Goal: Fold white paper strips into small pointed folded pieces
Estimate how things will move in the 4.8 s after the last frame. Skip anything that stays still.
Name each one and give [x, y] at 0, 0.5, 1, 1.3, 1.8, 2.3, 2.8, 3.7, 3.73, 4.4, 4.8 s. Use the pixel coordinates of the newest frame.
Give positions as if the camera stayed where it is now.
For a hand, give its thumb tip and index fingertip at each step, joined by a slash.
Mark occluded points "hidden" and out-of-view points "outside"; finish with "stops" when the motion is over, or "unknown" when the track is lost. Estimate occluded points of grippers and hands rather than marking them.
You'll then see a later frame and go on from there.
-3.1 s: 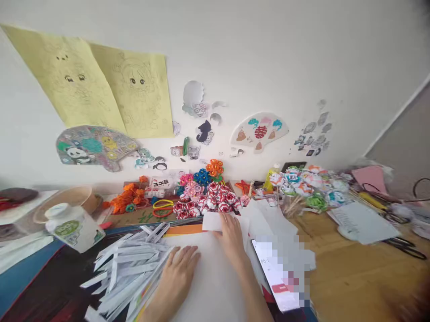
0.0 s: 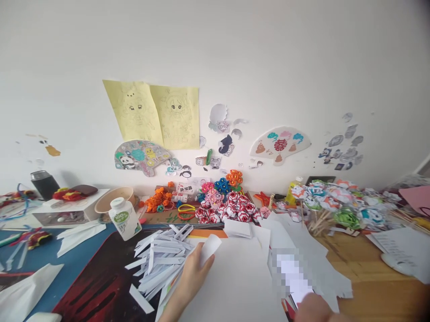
white paper strip: [209, 249] [212, 254] [215, 247] [211, 248] [210, 253] [213, 255] [213, 255] [208, 263] stops
left hand: [212, 255]/[212, 250] [212, 260]/[214, 255] [214, 255]/[215, 265] [214, 247]/[218, 248] [216, 254]/[218, 256] [214, 253]/[218, 262] [215, 253]/[221, 260] [214, 251]/[213, 263] [214, 251]/[213, 262] [211, 250]/[212, 255] [210, 250]/[211, 257]

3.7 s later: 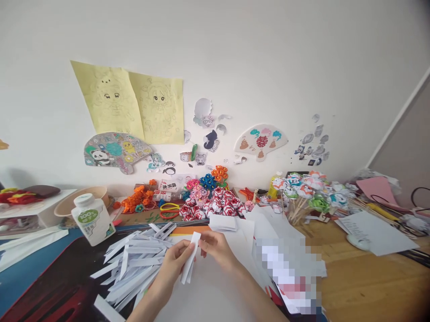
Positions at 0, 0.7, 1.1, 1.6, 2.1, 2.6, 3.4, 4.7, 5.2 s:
white paper strip: [191, 257] [192, 259] [192, 260] [193, 265] [192, 269] [195, 282] [199, 277] [195, 279] [218, 233]
left hand: [197, 242]/[196, 255] [194, 242]/[195, 249] [193, 243]/[194, 251] [193, 249]/[193, 256] [193, 252]/[191, 262] [192, 254]/[191, 263] [196, 255]/[195, 270] [197, 256]/[198, 272] [196, 259]/[193, 275]
right hand: [199, 242]/[195, 239] [198, 243]/[198, 247] [197, 242]/[198, 246] [198, 245]/[198, 255] [198, 249]/[200, 261] [196, 257]/[201, 268] [200, 247]/[207, 262] [197, 251]/[200, 259] [221, 228]/[221, 233]

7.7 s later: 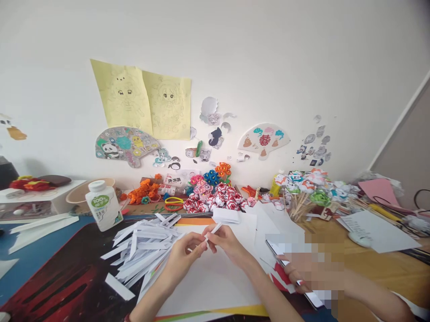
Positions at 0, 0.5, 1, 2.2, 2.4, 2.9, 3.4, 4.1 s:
white paper strip: [210, 236] [211, 237] [209, 243] [204, 243] [207, 243] stops
left hand: [207, 241]/[208, 242] [206, 243]/[208, 250] [203, 239]/[204, 253] [193, 231]/[197, 233] [198, 233]/[200, 235] [199, 235]/[198, 239] [202, 240]/[198, 245] [202, 240]/[198, 246]
right hand: [219, 242]/[220, 244] [209, 241]/[203, 233] [207, 234]/[207, 241] [203, 239]/[205, 249] [205, 239]/[210, 249] [203, 241]/[211, 251] [203, 239]/[209, 250] [205, 238]/[221, 242]

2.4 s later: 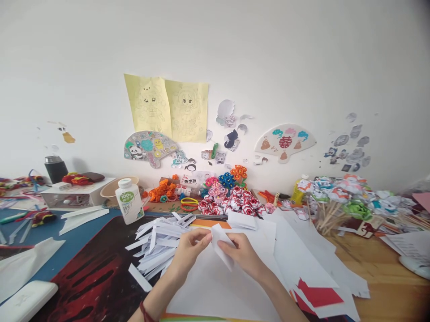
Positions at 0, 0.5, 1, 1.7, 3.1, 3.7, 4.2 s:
left hand: [213, 234]/[216, 237] [215, 237]/[213, 241] [217, 242]/[213, 246] [218, 242]/[213, 248] [212, 236]/[212, 242] [211, 235]/[212, 239] [213, 230]/[214, 240]
right hand: [220, 241]/[226, 252] [219, 243]/[227, 254] [218, 241]/[224, 253] [220, 240]/[237, 246] [220, 240]/[235, 248] [218, 240]/[230, 250] [220, 237]/[225, 247]

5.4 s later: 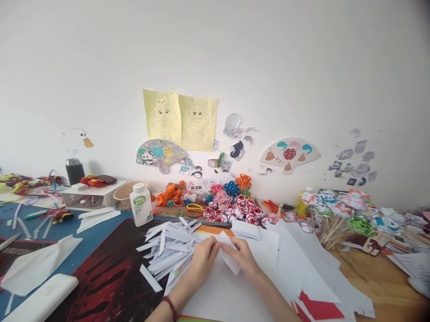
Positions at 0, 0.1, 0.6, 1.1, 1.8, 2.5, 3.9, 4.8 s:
white paper strip: [228, 252] [228, 253] [225, 229] [226, 229] [227, 232] [223, 230] [228, 232] [229, 231]
left hand: [219, 243]/[216, 255] [220, 246]/[217, 257] [219, 230]/[212, 236] [219, 236]/[217, 245] [220, 239]/[216, 249] [224, 243]/[220, 252] [215, 234]/[214, 245] [221, 240]/[219, 247]
right hand: [223, 243]/[222, 250] [223, 244]/[222, 251] [223, 231]/[224, 231] [220, 237]/[218, 241] [224, 244]/[223, 247] [226, 235]/[224, 244] [219, 240]/[215, 238] [224, 241]/[221, 244]

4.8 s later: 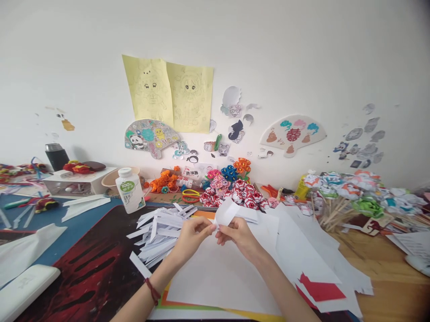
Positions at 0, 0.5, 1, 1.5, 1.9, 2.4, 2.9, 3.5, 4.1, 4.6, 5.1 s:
white paper strip: [226, 215] [226, 215] [226, 215] [224, 217] [223, 216] [224, 215] [223, 214] [223, 215] [216, 235] [214, 236] [215, 229]
left hand: [216, 225]/[214, 232] [212, 221]/[210, 232] [213, 222]/[212, 231] [214, 223]/[212, 233] [214, 223]/[210, 231] [214, 221]/[213, 236] [219, 227]/[213, 239] [217, 228]/[215, 239] [211, 222]/[211, 228] [205, 220]/[204, 227] [205, 213]/[207, 224]
right hand: [220, 225]/[217, 229] [218, 224]/[214, 223] [217, 223]/[214, 220] [216, 228]/[215, 228] [215, 227]/[214, 230] [219, 227]/[219, 230] [218, 226]/[221, 232] [218, 225]/[219, 230] [213, 249]/[213, 250] [210, 233]/[208, 238] [215, 227]/[214, 236]

